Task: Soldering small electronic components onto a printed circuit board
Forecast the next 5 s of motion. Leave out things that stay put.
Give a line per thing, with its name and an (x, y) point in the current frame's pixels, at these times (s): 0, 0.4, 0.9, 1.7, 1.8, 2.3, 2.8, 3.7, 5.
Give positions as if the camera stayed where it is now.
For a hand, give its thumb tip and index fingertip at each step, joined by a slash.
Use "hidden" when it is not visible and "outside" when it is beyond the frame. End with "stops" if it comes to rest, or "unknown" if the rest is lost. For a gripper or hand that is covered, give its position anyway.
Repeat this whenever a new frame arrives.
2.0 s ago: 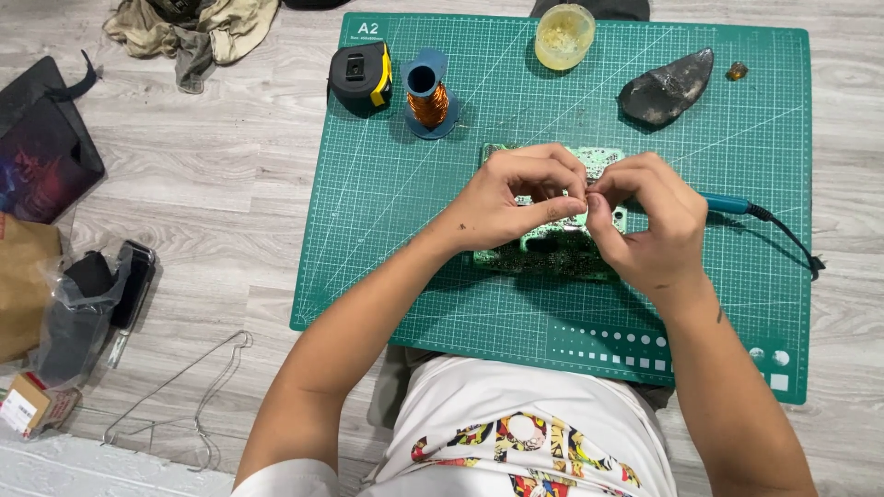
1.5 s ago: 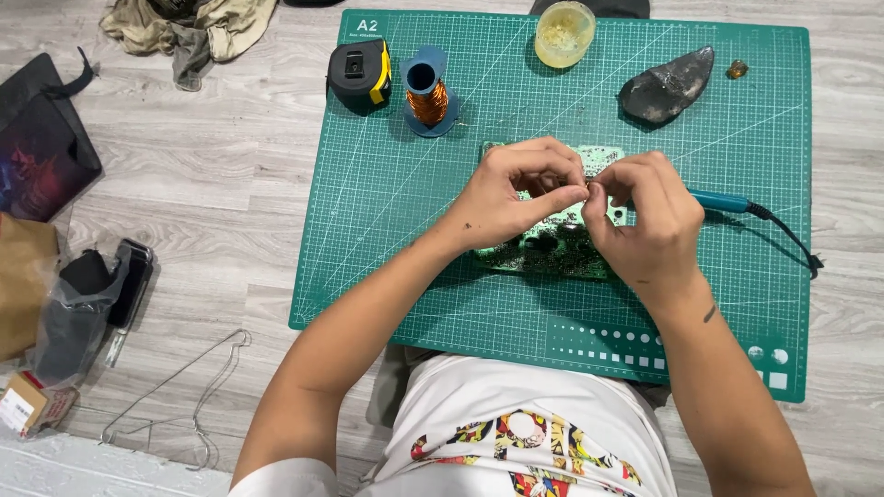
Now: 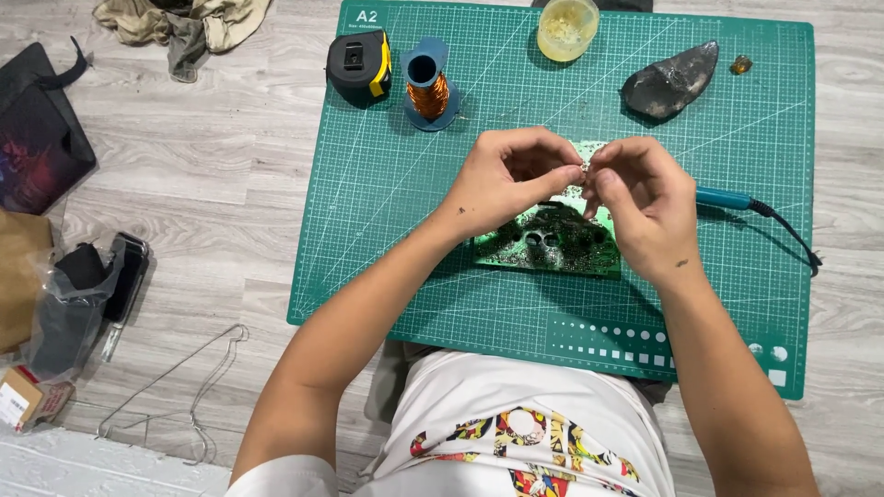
small piece of thin copper wire: (587, 168) (583, 165) (586, 167) (584, 176) (580, 176) (572, 191) (571, 196) (576, 185) (579, 183)
left hand: (571, 172)/(581, 161) (569, 168)/(579, 157) (572, 171)/(579, 161) (569, 176)/(577, 173) (565, 179)/(574, 178) (558, 186)/(571, 198) (563, 190)/(570, 200) (559, 180)/(569, 179) (570, 184)/(572, 196)
right hand: (602, 169)/(594, 163) (586, 171)/(594, 162) (596, 172)/(593, 173) (590, 182)/(589, 187) (583, 182)/(586, 187) (568, 193)/(574, 198) (571, 196)/(577, 201) (584, 189)/(583, 195) (574, 189)/(579, 188)

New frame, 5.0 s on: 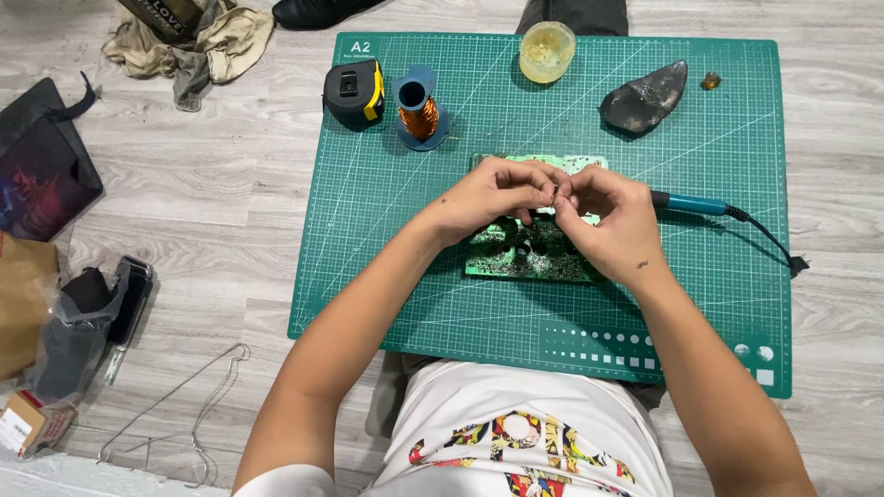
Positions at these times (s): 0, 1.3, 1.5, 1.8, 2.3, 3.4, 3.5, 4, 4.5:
left hand: (548, 194)/(550, 205) (548, 187)/(540, 189) (549, 182)/(544, 187) (549, 181)/(544, 185) (544, 190)/(537, 198) (550, 182)/(553, 180) (551, 180)/(554, 180) (550, 173)/(556, 176) (548, 187)/(550, 190)
right hand: (552, 199)/(557, 198) (560, 199)/(563, 198) (561, 200)/(561, 200) (563, 199)/(562, 200) (558, 196)/(554, 196) (567, 188)/(563, 192) (568, 188)/(564, 192) (568, 191)/(565, 193) (561, 193)/(555, 197)

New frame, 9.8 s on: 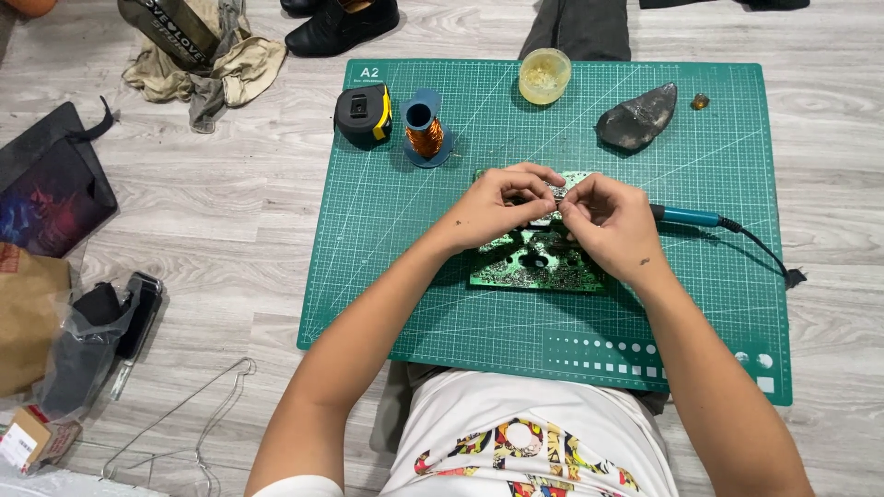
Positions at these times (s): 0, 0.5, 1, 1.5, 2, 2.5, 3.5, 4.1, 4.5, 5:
left hand: (547, 204)/(553, 207) (549, 177)/(553, 180) (547, 184)/(555, 185) (546, 196)/(551, 191) (548, 199)/(553, 199) (553, 200)/(561, 196) (553, 189)/(560, 185) (554, 190)/(556, 191) (555, 194)/(552, 194) (551, 199)/(558, 206)
right hand: (566, 208)/(563, 207) (554, 188)/(567, 168) (558, 191)/(563, 186) (569, 195)/(560, 193) (563, 207)/(561, 209) (568, 200)/(568, 202) (565, 197)/(565, 200) (565, 199)/(564, 203) stops

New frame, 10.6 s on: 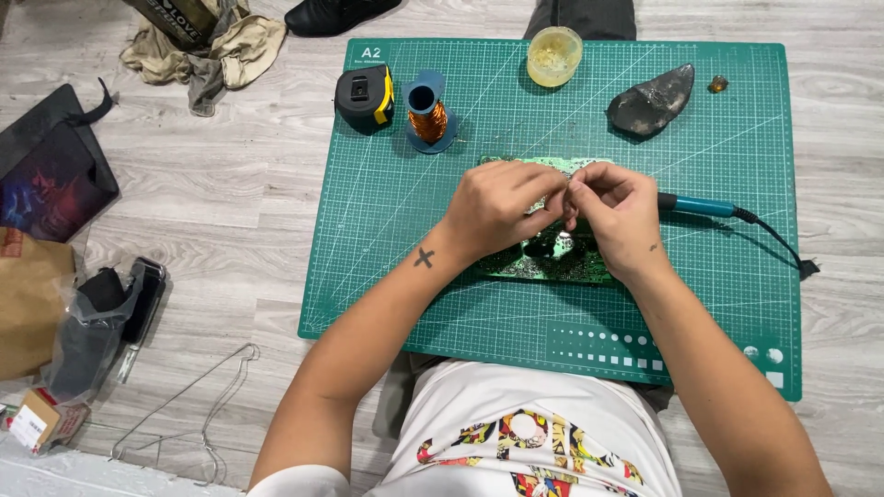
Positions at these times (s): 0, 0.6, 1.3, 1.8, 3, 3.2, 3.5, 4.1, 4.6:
small piece of thin copper wire: (569, 182) (565, 186) (560, 191) (563, 184) (560, 187) (562, 182) (555, 189) (549, 192) (560, 186)
left hand: (562, 187)/(565, 182) (551, 183)/(561, 186) (554, 197)/(555, 194) (543, 173)/(558, 180) (550, 184)/(550, 186) (545, 190)/(556, 183) (545, 192)/(554, 190) (542, 199)/(543, 196) (544, 192)/(554, 188)

